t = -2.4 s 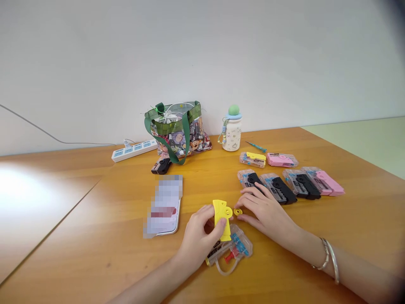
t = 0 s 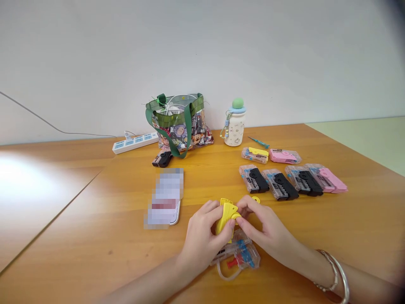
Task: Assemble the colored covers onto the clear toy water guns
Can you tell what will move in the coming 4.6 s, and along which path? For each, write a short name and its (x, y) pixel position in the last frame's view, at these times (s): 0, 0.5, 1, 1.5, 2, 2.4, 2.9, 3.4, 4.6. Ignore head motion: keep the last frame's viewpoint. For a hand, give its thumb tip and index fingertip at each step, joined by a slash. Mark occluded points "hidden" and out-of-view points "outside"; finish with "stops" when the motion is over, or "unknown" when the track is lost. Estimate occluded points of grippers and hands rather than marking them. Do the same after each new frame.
yellow plastic gun cover: (227, 215) (229, 209) (230, 198) (224, 190) (225, 194) (230, 200) (232, 203) (232, 202) (241, 207)
small yellow round cap: (256, 199) (256, 199) (256, 199) (255, 199) (255, 198) (251, 202) (236, 212) (235, 214) (240, 220)
left hand: (231, 217)/(229, 229) (231, 215)/(235, 216) (225, 204)/(237, 199) (223, 201)/(231, 204) (223, 201)/(230, 207) (227, 207)/(231, 219) (233, 214)/(233, 227) (233, 217)/(233, 224) (234, 221)/(234, 225)
right hand: (237, 217)/(238, 221) (240, 213)/(239, 215) (246, 210)/(233, 214) (252, 191)/(243, 191) (257, 199)/(252, 198) (250, 200)/(252, 205) (240, 219)/(236, 220) (238, 215)/(244, 214) (236, 215)/(239, 209)

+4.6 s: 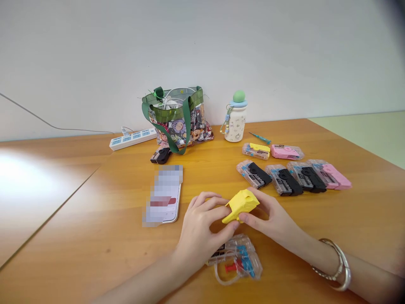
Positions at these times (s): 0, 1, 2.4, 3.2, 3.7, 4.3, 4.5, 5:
yellow plastic gun cover: (242, 204) (248, 183) (243, 219) (245, 215) (249, 210) (246, 210) (249, 202) (242, 212)
small yellow round cap: (241, 219) (244, 186) (235, 222) (235, 220) (243, 212) (239, 210) (248, 210) (235, 209)
clear water gun with yellow end: (236, 257) (225, 212) (223, 210) (225, 208) (231, 208) (228, 212) (229, 216) (226, 205)
left hand: (234, 219)/(234, 223) (230, 210)/(231, 198) (226, 205)/(224, 198) (227, 208)/(225, 199) (233, 217)/(232, 196) (233, 217)/(223, 183) (233, 221)/(231, 193) (234, 215)/(225, 190)
right hand: (236, 213)/(239, 206) (247, 186)/(244, 184) (238, 217)/(233, 217) (237, 216)/(231, 209) (245, 203)/(236, 201) (242, 205)/(236, 189) (246, 194)/(245, 188) (239, 211)/(248, 206)

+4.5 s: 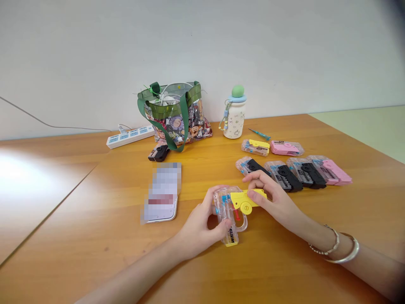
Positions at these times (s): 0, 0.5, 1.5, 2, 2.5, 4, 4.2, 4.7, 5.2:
yellow plastic gun cover: (248, 199) (240, 209) (239, 201) (237, 200) (241, 197) (241, 188) (237, 178) (216, 173) (194, 168)
small yellow round cap: (246, 208) (233, 207) (243, 208) (244, 206) (235, 202) hidden hidden hidden hidden
clear water gun with yellow end: (227, 214) (224, 203) (222, 213) (222, 212) (220, 205) (223, 185) (222, 176) (205, 171) (188, 167)
left hand: (232, 218)/(229, 191) (232, 212)/(224, 187) (230, 216)/(226, 192) (231, 215)/(228, 194) (228, 205)/(225, 189) (221, 202)/(232, 191) (223, 189)/(231, 180) (250, 165)/(249, 149) (275, 164)/(266, 149)
right hand: (245, 191)/(244, 185) (238, 209)/(247, 204) (247, 190)/(255, 195) (248, 186)/(256, 190) (246, 193)/(252, 194) (246, 199)/(240, 196) (254, 197)/(247, 202) (262, 186)/(247, 185) (288, 153)/(284, 143)

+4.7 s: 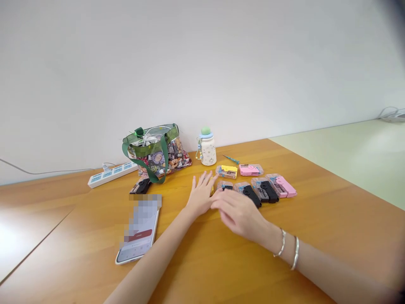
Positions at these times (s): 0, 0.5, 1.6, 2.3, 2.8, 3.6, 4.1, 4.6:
yellow plastic gun cover: (183, 202) (165, 200) stops
clear water gun with yellow end: (180, 201) (165, 199) stops
water gun with black cover: (227, 187) (224, 197) (197, 206) (194, 201) stops
water gun with black cover: (248, 193) (248, 193) (213, 201) (209, 198) stops
water gun with black cover: (265, 190) (265, 193) (230, 201) (225, 196) stops
water gun with pink cover: (283, 186) (285, 183) (248, 188) (243, 189) (230, 200) (196, 230) (196, 238) (191, 227)
water gun with yellow cover: (227, 171) (226, 172) (197, 176) (193, 178) stops
water gun with pink cover: (251, 170) (248, 170) (216, 175) stops
left hand: (220, 189)/(219, 175) (239, 186)/(233, 173) (208, 192)/(202, 179) (205, 199)/(203, 181) (201, 240)/(212, 228) (198, 233)/(191, 207) (195, 229)/(196, 214) (186, 221)/(188, 210)
right hand: (223, 208)/(211, 210) (250, 175)/(248, 167) (212, 185)/(213, 176) (232, 173)/(229, 165) unknown

